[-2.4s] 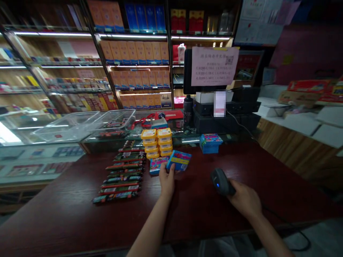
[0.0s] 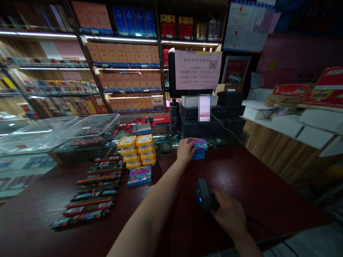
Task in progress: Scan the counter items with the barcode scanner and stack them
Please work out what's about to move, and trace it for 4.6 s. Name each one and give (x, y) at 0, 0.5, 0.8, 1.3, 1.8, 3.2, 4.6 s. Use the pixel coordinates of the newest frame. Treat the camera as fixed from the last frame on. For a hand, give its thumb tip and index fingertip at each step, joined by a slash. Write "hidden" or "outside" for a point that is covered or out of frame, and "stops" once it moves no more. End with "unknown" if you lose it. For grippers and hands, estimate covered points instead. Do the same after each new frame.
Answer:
black handheld barcode scanner: (205, 194) (205, 194) (205, 195) (206, 196) (207, 195) (208, 192) (202, 200)
flat blue and pink box: (140, 175) (140, 175) (140, 175) (140, 175) (143, 175) (157, 167) (158, 169)
left hand: (197, 148)/(197, 145) (192, 147)/(194, 147) (189, 153)/(193, 150) (155, 178)/(153, 171) (152, 181)/(145, 175) (152, 175)/(151, 175) (158, 178)/(152, 174)

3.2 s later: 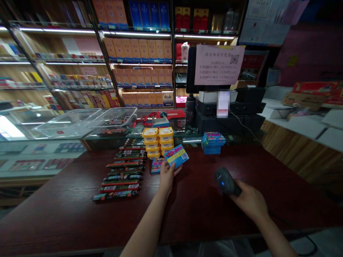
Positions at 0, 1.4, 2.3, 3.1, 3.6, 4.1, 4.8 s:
black handheld barcode scanner: (226, 181) (219, 188) (218, 185) (218, 185) (220, 187) (221, 187) (221, 183)
flat blue and pink box: (176, 156) (178, 157) (218, 135) (215, 133) stops
flat blue and pink box: (157, 166) (157, 166) (157, 166) (157, 166) (157, 166) (168, 165) (183, 159)
left hand: (174, 162)/(171, 162) (180, 165)/(172, 161) (217, 135)/(217, 136) (210, 138)/(212, 137) (178, 160)/(175, 157) (175, 168)/(167, 162) (180, 164)/(177, 158)
right hand: (232, 190)/(230, 183) (232, 195)/(224, 185) (230, 193)/(222, 183) (230, 193)/(223, 183) (231, 193)/(224, 184) stops

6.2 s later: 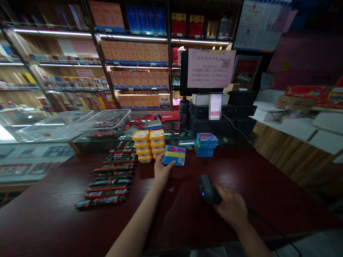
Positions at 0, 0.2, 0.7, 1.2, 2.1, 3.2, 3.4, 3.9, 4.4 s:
flat blue and pink box: (175, 155) (183, 140) (209, 137) stops
small yellow-lidded tub: (156, 135) (156, 135) (156, 135) (156, 135) (156, 135) (175, 164) (175, 164) (175, 165) (188, 166)
left hand: (176, 161)/(168, 154) (183, 146)/(178, 143) (209, 139)/(212, 138) (203, 139)/(203, 140) (155, 141)/(157, 134) (171, 169)/(172, 169) (172, 170)/(172, 170) (172, 171)/(172, 169) (184, 173)/(186, 172)
right hand: (216, 197)/(212, 187) (217, 197)/(212, 188) (218, 197)/(212, 187) (218, 198)/(212, 187) (218, 198)/(212, 189) (208, 204)/(205, 193) (206, 205)/(203, 194) (209, 203)/(206, 193) (221, 201)/(215, 192)

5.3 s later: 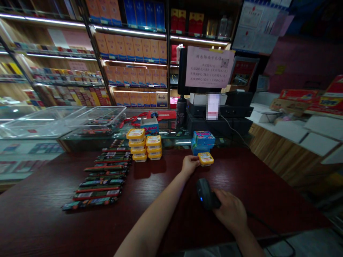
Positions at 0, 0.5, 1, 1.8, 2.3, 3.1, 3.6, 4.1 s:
black handheld barcode scanner: (206, 193) (207, 195) (207, 195) (197, 196) (199, 195) (202, 194) stops
small yellow-lidded tub: (153, 141) (153, 141) (155, 143) (170, 166) (169, 166) (204, 154) (209, 153) (207, 153)
left hand: (202, 163)/(201, 159) (172, 154)/(175, 150) (149, 149)/(154, 146) (164, 172)/(166, 170) (163, 172)/(165, 169) (198, 160)/(200, 158) (206, 160)/(206, 158) (202, 160)/(204, 158)
right hand: (217, 201)/(210, 191) (216, 203)/(211, 193) (216, 203)/(211, 192) (198, 211)/(195, 197) (205, 207)/(201, 197) (212, 201)/(208, 192) stops

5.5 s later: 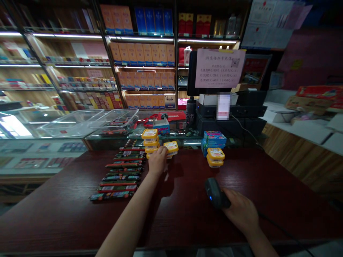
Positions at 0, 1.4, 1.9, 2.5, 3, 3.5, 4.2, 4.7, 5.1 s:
black handheld barcode scanner: (215, 193) (211, 196) (214, 195) (214, 195) (215, 197) (215, 197) (215, 196) (206, 192) (205, 188)
small yellow-lidded tub: (171, 147) (182, 165) (194, 160) (219, 146) stops
small yellow-lidded tub: (168, 156) (168, 156) (168, 156) (168, 156) (168, 156) (167, 152) (177, 160) stops
left hand: (166, 153)/(168, 151) (178, 170)/(178, 168) (188, 165)/(189, 163) (215, 151)/(215, 149) (207, 156)/(209, 151) (163, 159)/(166, 156) (173, 164)/(176, 160) stops
right hand: (226, 200)/(220, 192) (221, 207)/(215, 197) (225, 203)/(219, 192) (225, 201)/(219, 192) (227, 204)/(219, 193) (226, 205)/(220, 195) (228, 204)/(220, 194) (204, 205)/(204, 196) (201, 200)/(203, 195)

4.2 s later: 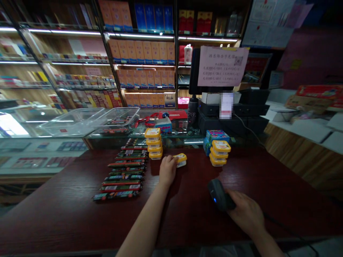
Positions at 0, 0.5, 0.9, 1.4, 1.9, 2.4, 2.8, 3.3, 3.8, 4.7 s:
black handheld barcode scanner: (219, 195) (211, 191) (210, 187) (217, 194) stops
small yellow-lidded tub: (180, 159) (182, 160) (182, 160) (181, 158) (209, 143) (224, 138) stops
small yellow-lidded tub: (153, 133) (153, 133) (153, 133) (153, 133) (153, 133) (153, 133) (153, 133) (153, 133) (152, 134) (185, 158)
left hand: (176, 163)/(179, 159) (179, 162)/(181, 160) (178, 162)/(179, 159) (176, 161)/(176, 161) (203, 149)/(205, 148) (220, 143)/(220, 142) (219, 150)/(219, 138) (207, 150)/(207, 140) (149, 139)/(149, 134) (180, 161)/(180, 161)
right hand: (232, 203)/(224, 192) (210, 204)/(209, 195) (206, 199)/(208, 194) (227, 201)/(222, 191) (228, 200)/(222, 189) (227, 199)/(221, 189) (228, 200)/(221, 189) (230, 202)/(222, 191) stops

